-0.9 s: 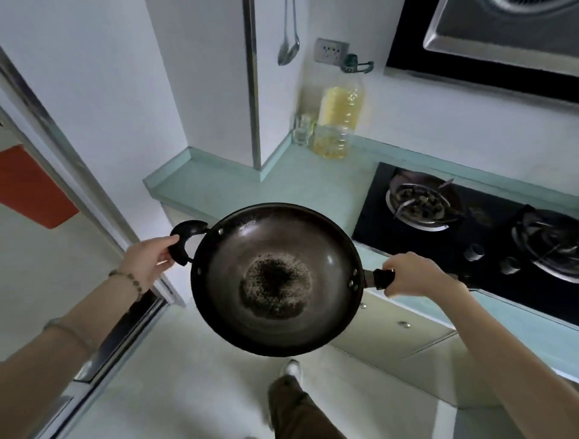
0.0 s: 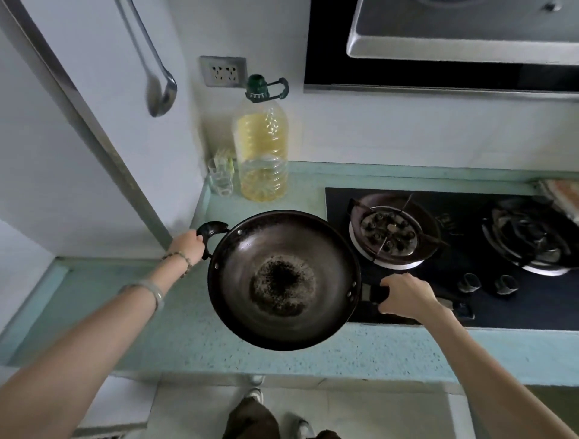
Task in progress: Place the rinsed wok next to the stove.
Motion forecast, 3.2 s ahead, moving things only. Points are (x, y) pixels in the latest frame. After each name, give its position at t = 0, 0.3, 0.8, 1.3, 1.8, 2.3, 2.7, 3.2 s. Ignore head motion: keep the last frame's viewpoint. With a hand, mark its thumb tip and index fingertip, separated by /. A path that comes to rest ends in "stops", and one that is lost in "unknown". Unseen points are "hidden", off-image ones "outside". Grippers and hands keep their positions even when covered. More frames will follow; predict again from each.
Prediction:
black wok with long handle: (284, 280) (276, 263) (263, 252) (261, 248) (264, 249) (267, 252) (254, 257) (234, 265)
left hand: (198, 234)/(200, 245) (213, 214)/(212, 220) (217, 202)/(216, 206) (232, 203)/(227, 193) (323, 311)/(328, 323) (307, 300)/(333, 318) (259, 318)/(288, 343) (215, 328)/(242, 358)
right hand: (382, 307)/(380, 298) (361, 308)/(362, 301) (337, 308)/(339, 305) (324, 302)/(333, 302) (356, 319)/(368, 326) (358, 336)/(361, 339) (304, 373)/(307, 371) (238, 395)/(245, 393)

